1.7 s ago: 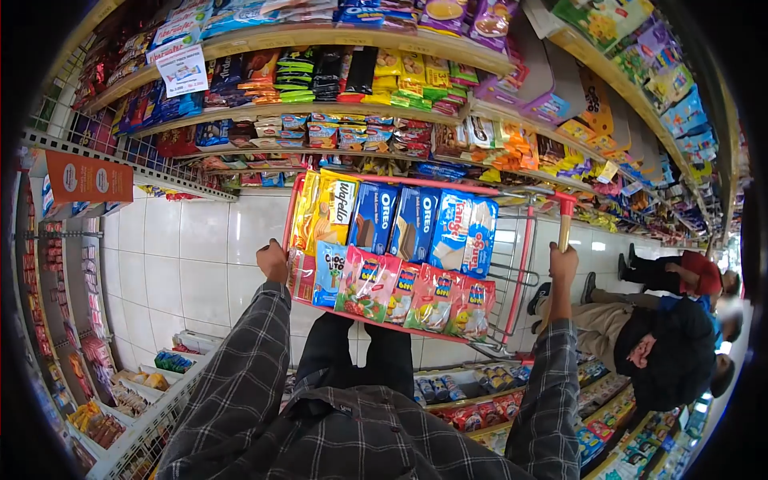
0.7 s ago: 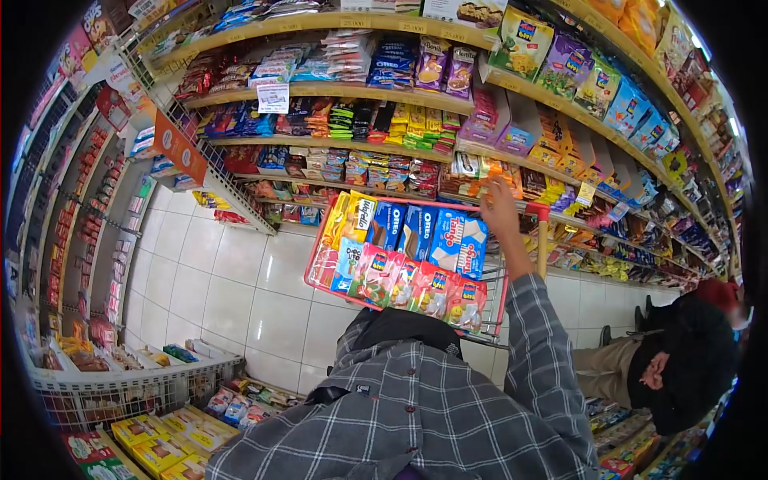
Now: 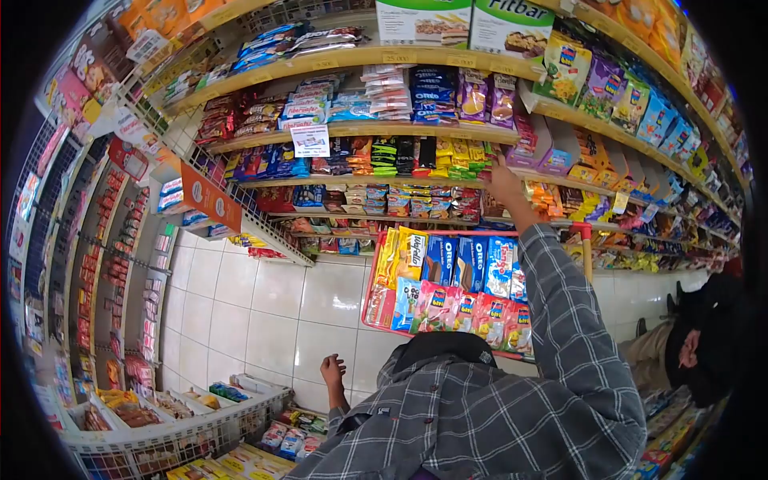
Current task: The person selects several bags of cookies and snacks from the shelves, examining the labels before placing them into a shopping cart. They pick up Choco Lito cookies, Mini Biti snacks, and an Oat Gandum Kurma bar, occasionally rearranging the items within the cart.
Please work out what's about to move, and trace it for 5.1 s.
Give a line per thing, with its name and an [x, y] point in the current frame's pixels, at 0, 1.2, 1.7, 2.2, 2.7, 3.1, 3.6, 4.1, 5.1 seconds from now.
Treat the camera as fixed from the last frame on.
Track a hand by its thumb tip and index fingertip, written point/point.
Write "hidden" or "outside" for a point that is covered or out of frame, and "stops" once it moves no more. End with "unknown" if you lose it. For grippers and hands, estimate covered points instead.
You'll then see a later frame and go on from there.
green and white Oat Gandum Kurma bar: hidden [520, 280] [543, 276] [542, 269] stops
green and white Oat Gandum Kurma bar: hidden hidden hidden hidden hidden hidden hidden [500, 159] [460, 272]
left hand: [333, 353]/[338, 353] [480, 283]/[477, 276] [432, 289]/[436, 289] [383, 304]/[387, 301] [377, 308]/[382, 305] [364, 311]/[369, 308] [334, 343]/[338, 340] [353, 300]/[357, 297] [460, 262]/[469, 257]
right hand: [486, 180]/[495, 162] [494, 316]/[500, 304] [536, 289]/[541, 283] [518, 288]/[525, 274] [513, 289]/[523, 275] [510, 275]/[521, 266] [479, 179]/[486, 167] [487, 185]/[498, 169] [486, 305]/[489, 289]

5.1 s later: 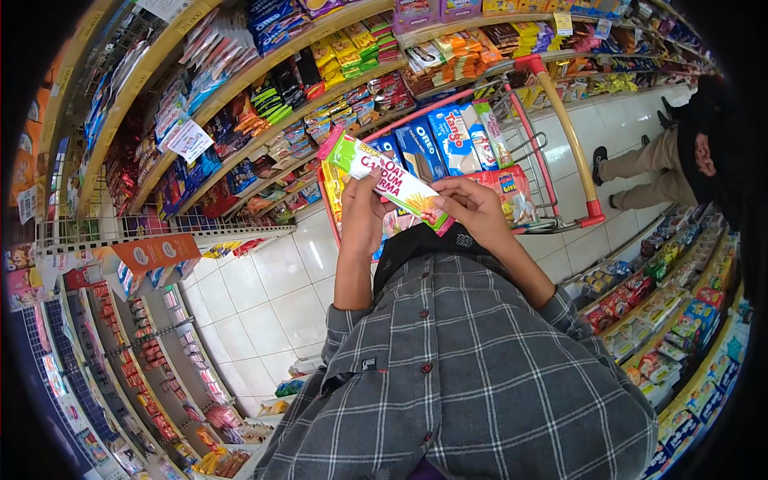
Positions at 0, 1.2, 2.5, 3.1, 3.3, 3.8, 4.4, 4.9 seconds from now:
green and white Oat Gandum Kurma bar: [388, 179] [493, 125] hidden hidden hidden [495, 130] stops
green and white Oat Gandum Kurma bar: hidden hidden hidden hidden hidden [396, 53] [389, 160] [393, 172]
left hand: [375, 171]/[388, 157] [349, 241]/[356, 232] [328, 267]/[334, 260] [338, 291]/[343, 287] [336, 285]/[342, 281] [336, 195]/[351, 186] [379, 165]/[374, 158] [380, 175]/[384, 168]
right hand: [437, 203]/[434, 181] [489, 153]/[495, 132] [376, 53]/[380, 45] [385, 50]/[383, 43] [382, 44]/[379, 31] [407, 98]/[403, 72] [464, 194]/[471, 181] [451, 185]/[446, 171]

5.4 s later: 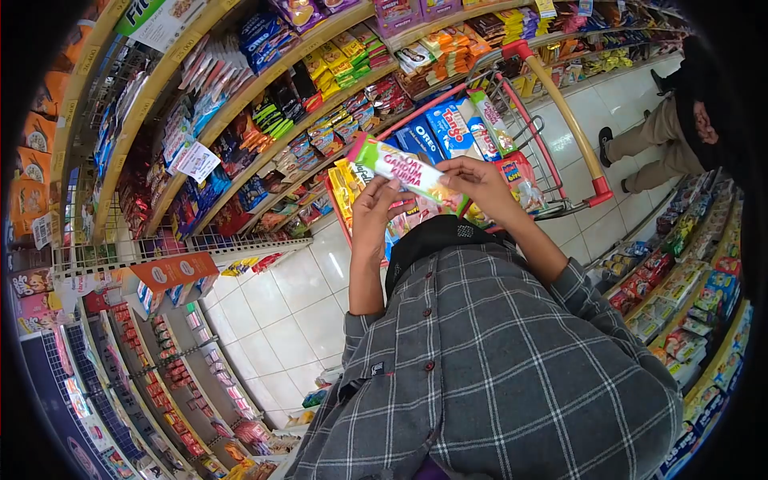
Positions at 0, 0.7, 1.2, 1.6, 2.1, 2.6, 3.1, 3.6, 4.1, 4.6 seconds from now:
green and white Oat Gandum Kurma bar: [406, 170] [488, 112] stops
green and white Oat Gandum Kurma bar: hidden hidden hidden hidden hidden hidden [369, 58] [397, 177] [354, 194] [376, 194]
left hand: [391, 182]/[396, 175] [360, 240]/[371, 234] [359, 244]/[368, 239] [356, 245]/[364, 238] [361, 290]/[366, 287] [390, 325]/[396, 323] [336, 202]/[346, 194] [375, 166]/[386, 165] [340, 201]/[340, 206] [366, 196]/[371, 195]
right hand: [447, 179]/[441, 168] [489, 139]/[497, 119] [485, 147]/[493, 122] [455, 130]/[460, 108] [372, 65]/[376, 53] [370, 58]/[370, 39] [396, 93]/[390, 67] [469, 217]/[461, 201] [421, 165]/[415, 150] [417, 196]/[410, 164]

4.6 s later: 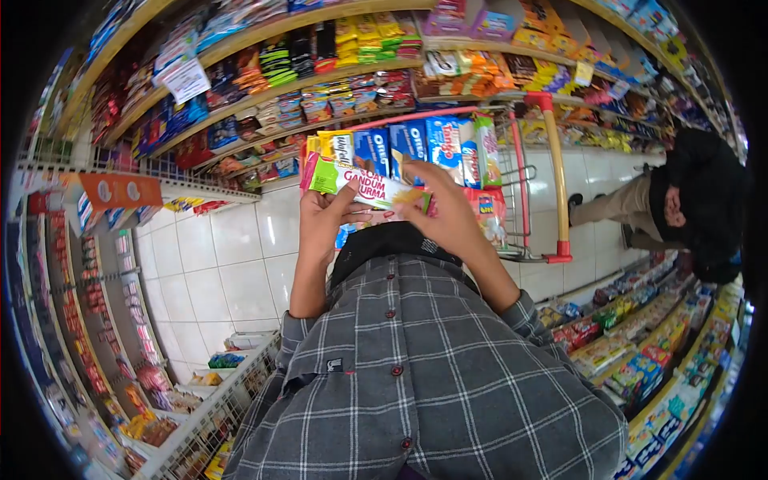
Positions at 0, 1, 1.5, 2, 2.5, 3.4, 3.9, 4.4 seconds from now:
green and white Oat Gandum Kurma bar: [368, 185] [488, 143] [488, 143] stops
green and white Oat Gandum Kurma bar: hidden hidden hidden hidden hidden [439, 97] [421, 187] [414, 177]
left hand: [354, 182]/[356, 182] [346, 209]/[357, 204] [335, 208]/[346, 203] [314, 211]/[325, 207] [295, 273]/[300, 273] [312, 186]/[320, 182] [406, 162]/[417, 166] [376, 168]/[391, 169]
right hand: [405, 201]/[411, 168] [485, 157]/[496, 147] [487, 164]/[493, 149] [449, 124]/[454, 121] [399, 60]/[406, 50] [436, 141]/[448, 115] [452, 247]/[459, 249] [467, 209]/[483, 197]

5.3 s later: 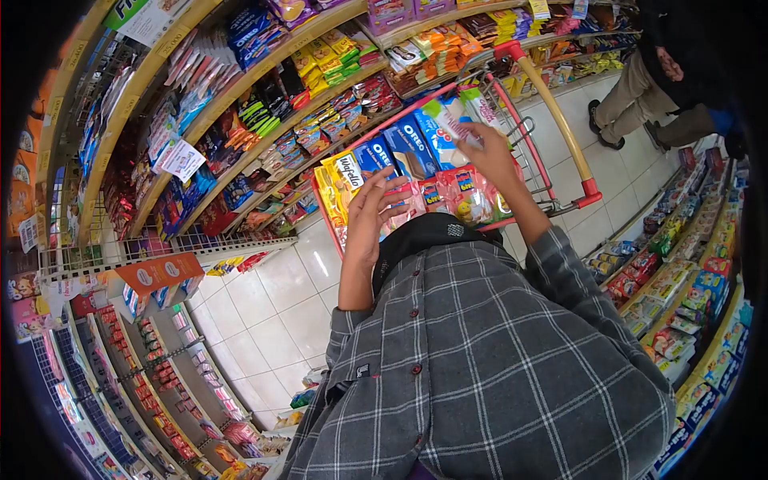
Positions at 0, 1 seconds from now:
green and white Oat Gandum Kurma bar: [452, 125] [479, 113]
left hand: [380, 182]/[393, 172] [375, 198]/[390, 193]
right hand: [459, 145]/[464, 127] [477, 135]/[485, 110]

